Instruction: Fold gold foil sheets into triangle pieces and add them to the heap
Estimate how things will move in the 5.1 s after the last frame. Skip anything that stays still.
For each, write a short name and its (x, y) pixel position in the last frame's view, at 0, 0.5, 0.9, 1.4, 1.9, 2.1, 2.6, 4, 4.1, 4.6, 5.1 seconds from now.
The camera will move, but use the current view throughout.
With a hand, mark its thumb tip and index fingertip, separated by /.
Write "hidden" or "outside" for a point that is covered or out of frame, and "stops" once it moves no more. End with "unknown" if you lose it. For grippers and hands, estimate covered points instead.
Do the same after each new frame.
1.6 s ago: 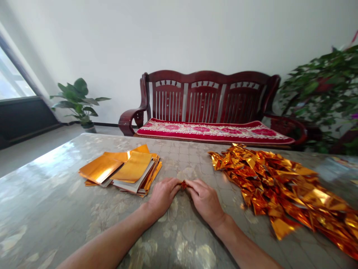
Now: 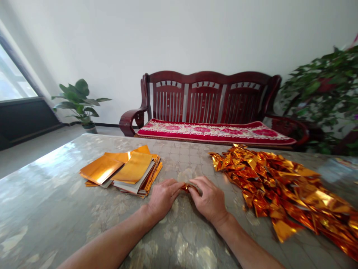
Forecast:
right hand: (192, 187)/(189, 182) (192, 186)/(189, 185) (193, 185)/(190, 187) (195, 185)/(191, 188) (193, 185)/(189, 179) (190, 190)/(188, 185) (189, 187)/(187, 187) (191, 186)/(188, 188) (191, 186)/(188, 188) (190, 186)/(188, 189) (191, 187)/(189, 191)

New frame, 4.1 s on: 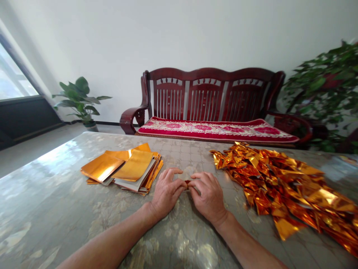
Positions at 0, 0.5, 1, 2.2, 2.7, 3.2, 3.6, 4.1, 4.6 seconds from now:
folded gold foil piece: (187, 184) (187, 184) (187, 185) (189, 188) (187, 191) stops

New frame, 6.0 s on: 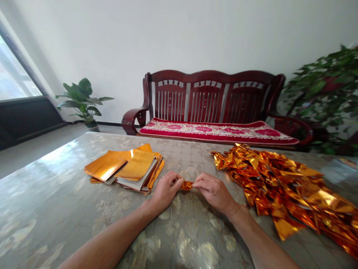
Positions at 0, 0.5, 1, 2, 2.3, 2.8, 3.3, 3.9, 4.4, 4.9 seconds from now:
folded gold foil piece: (187, 186) (189, 182) (189, 185) (188, 186) (188, 184) (189, 185) (189, 183) (188, 184) (189, 193) (191, 196)
left hand: (181, 179)/(183, 183) (177, 185)/(184, 184) (182, 188)/(186, 188) (187, 190)/(191, 192) (184, 187)/(188, 188) (185, 190)/(186, 192) (183, 185)/(183, 188) (181, 186)/(181, 188) (180, 193)/(189, 191) (181, 195)/(185, 195)
right hand: (198, 185)/(191, 188) (201, 182)/(195, 184) (198, 187)/(191, 188) (196, 188)/(189, 189) (195, 187)/(189, 186) (191, 185)/(191, 188) (195, 182)/(193, 186) (206, 188)/(194, 184) (206, 189)/(193, 191) (200, 196)/(193, 194)

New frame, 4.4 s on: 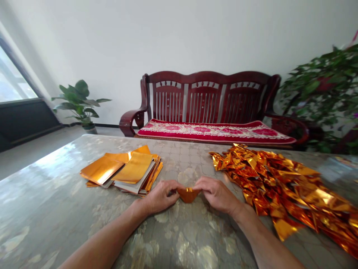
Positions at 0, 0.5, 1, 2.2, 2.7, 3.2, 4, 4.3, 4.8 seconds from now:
folded gold foil piece: (188, 194) (189, 198) (186, 191) (184, 185) (185, 183) (187, 182) (184, 183) (187, 184) (187, 185)
left hand: (179, 195)/(187, 193) (180, 197)/(183, 197) (180, 196)/(184, 197) (179, 189)/(181, 189) (181, 187)/(186, 188) (183, 187)/(187, 191) (182, 185)/(185, 183) (183, 183)/(186, 185) (183, 185)/(182, 191)
right hand: (205, 190)/(191, 193) (199, 198)/(192, 196) (195, 191)/(190, 192) (192, 188)/(184, 189) (194, 185)/(186, 186) (193, 184)/(186, 185) (193, 185)/(186, 185) (192, 184)/(188, 179) (191, 185)/(188, 185)

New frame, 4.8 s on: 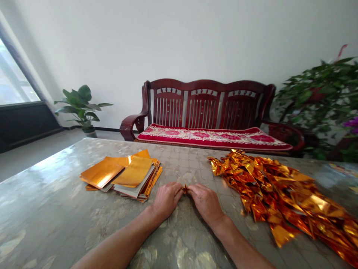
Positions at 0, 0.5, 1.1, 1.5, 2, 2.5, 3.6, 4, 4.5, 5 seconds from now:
left hand: (182, 189)/(181, 195) (181, 193)/(181, 199) (186, 199)/(185, 204) (180, 189)/(179, 194) (177, 180)/(180, 178) (186, 186)/(183, 184) (186, 187)/(185, 182) (186, 185)/(184, 182) (182, 182)/(183, 179) (181, 186)/(181, 183)
right hand: (190, 190)/(186, 190) (190, 191)/(187, 197) (194, 197)/(188, 203) (193, 189)/(187, 188) (201, 185)/(192, 182) (196, 187)/(185, 185) (190, 186)/(187, 187) (191, 186)/(189, 188) (200, 182)/(194, 175) (197, 188)/(186, 185)

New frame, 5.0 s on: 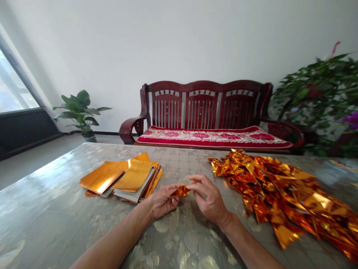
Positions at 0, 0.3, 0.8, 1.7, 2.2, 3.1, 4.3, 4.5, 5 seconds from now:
folded gold foil piece: (182, 191) (182, 192) (184, 187) (186, 192) (186, 192) (187, 187) (219, 157) (228, 151) (237, 156)
left hand: (182, 188)/(182, 186) (183, 195)/(184, 187) (179, 187)/(181, 183) (182, 195)/(186, 196) (184, 194)/(187, 197) (179, 190)/(183, 191) (179, 191)/(186, 186) (179, 191)/(185, 190) (181, 191)/(184, 195)
right hand: (198, 191)/(186, 188) (196, 189)/(186, 191) (195, 189)/(189, 190) (191, 192)/(185, 194) (191, 192)/(184, 194) (196, 189)/(189, 185) (231, 161)/(226, 158) (240, 155)/(235, 151) (245, 161)/(239, 162)

